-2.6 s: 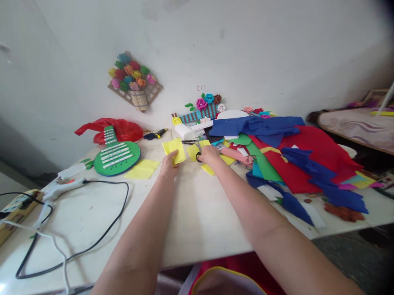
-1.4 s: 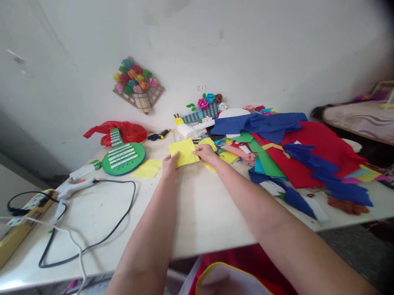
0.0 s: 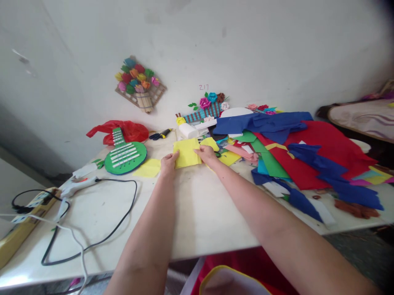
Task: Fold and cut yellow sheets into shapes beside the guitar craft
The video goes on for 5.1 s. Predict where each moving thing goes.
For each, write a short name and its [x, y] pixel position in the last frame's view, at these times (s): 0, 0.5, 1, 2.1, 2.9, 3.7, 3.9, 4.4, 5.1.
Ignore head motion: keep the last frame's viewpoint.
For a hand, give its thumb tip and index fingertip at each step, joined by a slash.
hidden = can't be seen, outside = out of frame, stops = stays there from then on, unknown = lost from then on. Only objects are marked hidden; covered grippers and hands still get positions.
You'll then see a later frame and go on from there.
black-handled scissors: hidden hidden hidden hidden [203, 149] [208, 147] [215, 140] [222, 149] [222, 149]
yellow square sheet: [188, 152] [189, 151] [191, 149] [192, 150] [178, 147] [180, 148] [180, 148] [181, 148] [176, 145]
yellow square sheet: hidden hidden [171, 146] [147, 162] stops
long yellow sheet strip: [209, 143] [209, 143] [209, 143] [209, 143] [209, 143] [209, 143] [209, 143] [209, 143] [202, 147]
left hand: [180, 151]/[178, 156] [179, 153]/[179, 154] [166, 151]/[169, 152] [183, 150]/[182, 153] [172, 152]/[171, 154] [174, 151]/[173, 153] [174, 151]/[173, 154] [175, 151]/[173, 153] [170, 150]/[169, 153]
right hand: [194, 150]/[200, 154] [198, 147]/[202, 153] [199, 147]/[202, 153] [199, 146]/[204, 151] [208, 154]/[209, 150] [212, 151]/[211, 146] [219, 147]/[219, 143] [207, 147]/[213, 151] [190, 155]/[191, 156]

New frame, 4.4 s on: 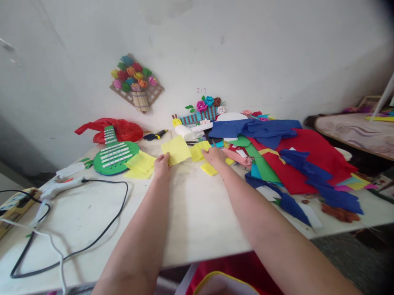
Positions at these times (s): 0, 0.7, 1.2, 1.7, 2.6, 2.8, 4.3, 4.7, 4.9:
yellow square sheet: [176, 150] [171, 146] [168, 145] [156, 148] [182, 155] [184, 155] [186, 153] [187, 147] [180, 149]
long yellow sheet strip: [199, 151] [200, 150] [196, 139] [176, 166] [176, 167] [178, 166] [179, 161] [178, 159] [180, 163]
left hand: [170, 153]/[168, 155] [165, 152]/[163, 154] [161, 152]/[159, 152] [152, 150]/[151, 147] [167, 161]/[166, 163] [169, 164]/[163, 163] [174, 157]/[175, 153] [173, 157]/[176, 151] [173, 157]/[178, 151]
right hand: [203, 149]/[208, 154] [185, 157]/[187, 158] [196, 137]/[197, 140] [176, 158]/[175, 161] [187, 157]/[189, 157] [189, 157]/[189, 157] [192, 155]/[191, 153] [189, 149]/[189, 147] [186, 152]/[186, 150]

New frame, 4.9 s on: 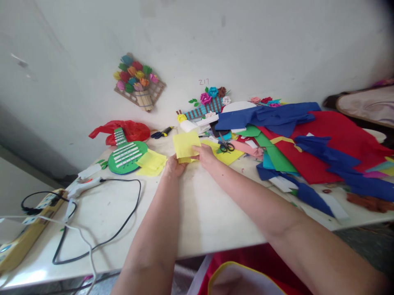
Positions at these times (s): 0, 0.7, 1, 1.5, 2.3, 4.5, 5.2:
long yellow sheet strip: [188, 158] [206, 147] [206, 147] [207, 146] [207, 147] [183, 157] [182, 158]
left hand: [181, 153]/[185, 146] [179, 152]/[185, 146] [178, 152]/[183, 145] [181, 151]/[183, 147] [180, 152]/[182, 147] [173, 156]/[173, 154] unknown
right hand: [193, 147]/[192, 145] [193, 153]/[192, 150] [194, 153]/[192, 150] [193, 154]/[191, 150] [193, 153]/[191, 150] [188, 158]/[185, 154] [190, 160]/[186, 155]

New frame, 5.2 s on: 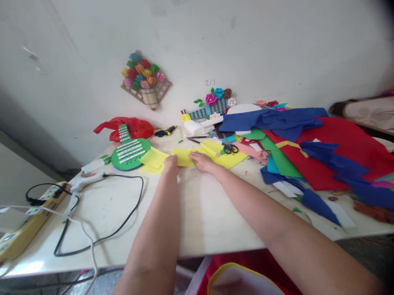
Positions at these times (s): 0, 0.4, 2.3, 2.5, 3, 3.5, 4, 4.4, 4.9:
long yellow sheet strip: [185, 157] [183, 157] [182, 158] [182, 157] [181, 158] [194, 152] [194, 152] [189, 151] [188, 153]
right hand: [193, 160]/[189, 155] [188, 159]/[184, 152] [184, 163]/[185, 157] stops

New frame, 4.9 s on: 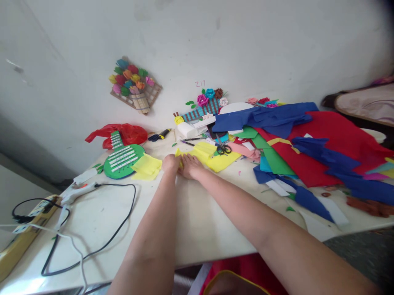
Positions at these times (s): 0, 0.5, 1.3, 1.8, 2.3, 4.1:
right hand: [177, 168]/[182, 157] [183, 163]/[182, 157] [186, 166]/[185, 156] unknown

